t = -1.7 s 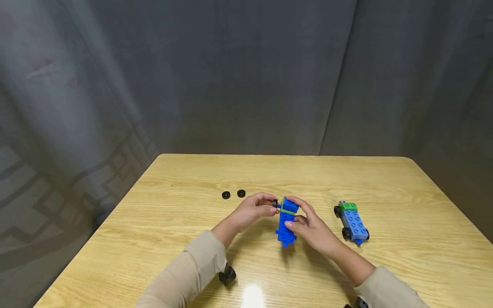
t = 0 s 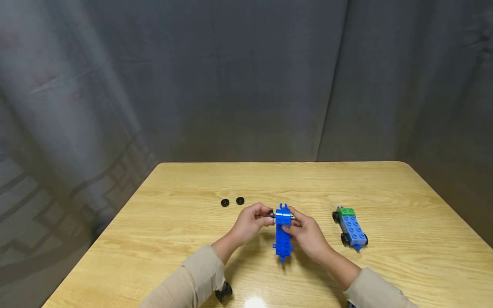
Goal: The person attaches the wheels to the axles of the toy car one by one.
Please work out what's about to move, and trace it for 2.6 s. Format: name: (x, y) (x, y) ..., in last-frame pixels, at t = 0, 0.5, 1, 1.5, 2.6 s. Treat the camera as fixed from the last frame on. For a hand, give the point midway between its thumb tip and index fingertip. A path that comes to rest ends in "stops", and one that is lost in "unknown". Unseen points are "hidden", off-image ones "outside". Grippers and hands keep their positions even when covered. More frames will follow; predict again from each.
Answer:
dark blue toy car with green stripe: (283, 233) (284, 234) (281, 225) (278, 222) (285, 222)
left hand: (277, 219) (277, 220) (275, 211) (273, 209) (240, 202)

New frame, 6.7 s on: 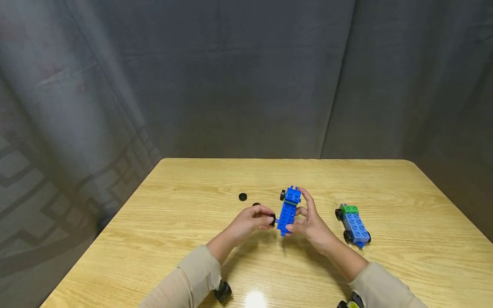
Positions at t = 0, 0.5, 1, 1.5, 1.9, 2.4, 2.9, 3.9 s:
black toy wheel: (273, 220) (272, 221) (273, 221) (272, 220) (275, 222) (276, 220) (275, 220) (288, 220)
left hand: (276, 219) (278, 220) (279, 223) (277, 222) (280, 223) (282, 222) (281, 220) (261, 211)
right hand: (296, 208) (296, 208) (295, 210) (293, 210) (294, 211) (294, 207) (288, 218) (301, 217)

